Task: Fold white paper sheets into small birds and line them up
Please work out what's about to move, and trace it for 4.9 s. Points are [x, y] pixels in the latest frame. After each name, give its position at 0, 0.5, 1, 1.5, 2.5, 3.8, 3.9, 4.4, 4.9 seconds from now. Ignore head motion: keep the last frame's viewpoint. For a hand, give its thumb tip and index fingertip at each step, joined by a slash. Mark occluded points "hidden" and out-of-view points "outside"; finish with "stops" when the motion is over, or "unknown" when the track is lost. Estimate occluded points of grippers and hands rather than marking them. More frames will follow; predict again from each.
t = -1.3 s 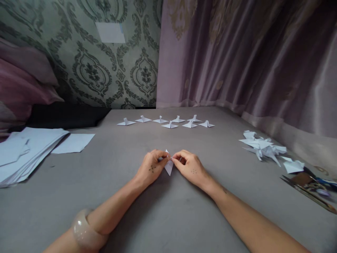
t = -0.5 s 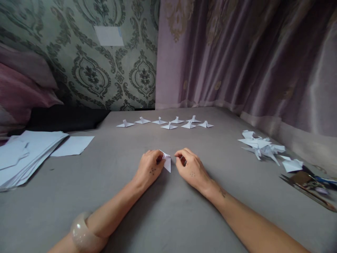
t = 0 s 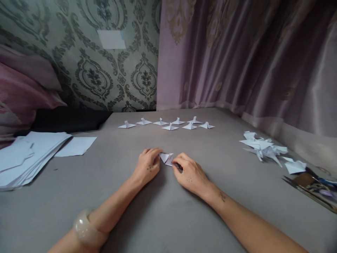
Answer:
folded white paper bird: [167, 159] [169, 160] [167, 162] [167, 166] [168, 167] [168, 167] stops
left hand: [158, 157]/[164, 152] [162, 163]/[164, 160] [158, 160]/[162, 157] [166, 163]/[169, 164] [168, 162]/[170, 164] [169, 161]/[172, 163] [169, 161]/[172, 164] [170, 166]/[169, 161] [169, 160]/[170, 166]
right hand: [176, 166]/[172, 165] [175, 167]/[172, 163] [174, 161]/[171, 163] [173, 162]/[171, 163] [170, 158]/[170, 163] [175, 163]/[172, 160] [175, 162]/[173, 164] [178, 164]/[173, 164] [174, 164]/[170, 163]

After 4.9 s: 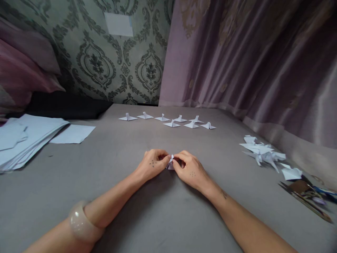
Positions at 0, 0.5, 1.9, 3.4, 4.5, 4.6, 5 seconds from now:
folded white paper bird: [171, 163] [171, 163] [168, 163] [154, 123] [152, 123] stops
left hand: [171, 157]/[170, 162] [170, 157]/[170, 159] [165, 156]/[171, 155] [151, 122]/[149, 124] [120, 134]/[115, 135] [106, 134]/[102, 135] [67, 129]/[69, 129]
right hand: [175, 161]/[171, 160] [174, 158]/[170, 159] [173, 158]/[171, 161] [184, 155]/[178, 155] stops

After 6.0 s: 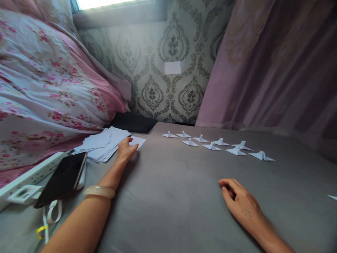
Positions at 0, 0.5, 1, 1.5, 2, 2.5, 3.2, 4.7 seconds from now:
square white paper sheet: [135, 143] [135, 142] [134, 143] [142, 141] [220, 188] [215, 199] [218, 199] [216, 193]
left hand: [136, 144]/[133, 140] [139, 147]/[137, 148] [134, 148]/[136, 149] [141, 143]/[141, 144] [200, 165]/[199, 168] [197, 173]/[193, 180] [192, 200]/[204, 193] [200, 194]/[212, 192]
right hand: [223, 188]/[219, 185] [224, 188]/[219, 186] [224, 186]/[219, 183] [248, 178]/[247, 175] [251, 177]/[228, 185] [223, 191]/[225, 205] [227, 197]/[222, 198] [228, 196]/[228, 198]

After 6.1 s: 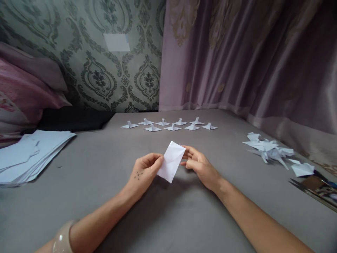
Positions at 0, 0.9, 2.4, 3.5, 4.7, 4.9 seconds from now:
square white paper sheet: [171, 162] [177, 175] [172, 166] [168, 161] stops
left hand: [164, 157]/[167, 162] [172, 169]/[170, 176] [165, 168]/[165, 174] [161, 168]/[164, 169] [164, 161]/[162, 173] [164, 163]/[162, 172]
right hand: [186, 164]/[177, 148] [178, 156]/[178, 159] [176, 166]/[181, 175] [176, 167]/[176, 169] [172, 160]/[179, 172] [172, 161]/[179, 172]

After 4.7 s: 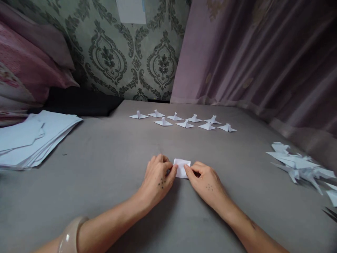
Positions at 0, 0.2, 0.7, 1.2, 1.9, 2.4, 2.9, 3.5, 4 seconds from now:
left hand: [176, 166]/[173, 178] [177, 167]/[173, 178] [176, 170]/[172, 177] [174, 175]/[177, 176] [175, 177]/[181, 179] [177, 166]/[174, 174] [177, 164]/[172, 171] [177, 164]/[171, 171] [176, 163]/[177, 164]
right hand: [186, 166]/[192, 181] [185, 166]/[192, 181] [184, 168]/[190, 180] [192, 178]/[185, 178] [193, 182]/[183, 182] [187, 165]/[191, 177] [186, 164]/[190, 173] stops

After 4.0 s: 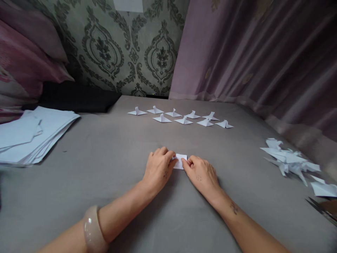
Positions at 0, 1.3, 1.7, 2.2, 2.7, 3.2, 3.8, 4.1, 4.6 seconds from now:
left hand: [175, 159]/[175, 159] [175, 175]/[175, 175] [172, 183]/[171, 183] [172, 184]/[168, 189] [177, 171]/[173, 171] [176, 171]/[174, 170] [173, 169]/[172, 175] [174, 165]/[171, 173] [173, 165]/[170, 169]
right hand: [185, 160]/[188, 168] [189, 171]/[176, 166] [194, 184]/[176, 171] [197, 184]/[186, 177] [198, 169]/[189, 163] [190, 170]/[184, 172] [187, 169]/[185, 172] [185, 164]/[187, 171] [184, 163]/[188, 170]

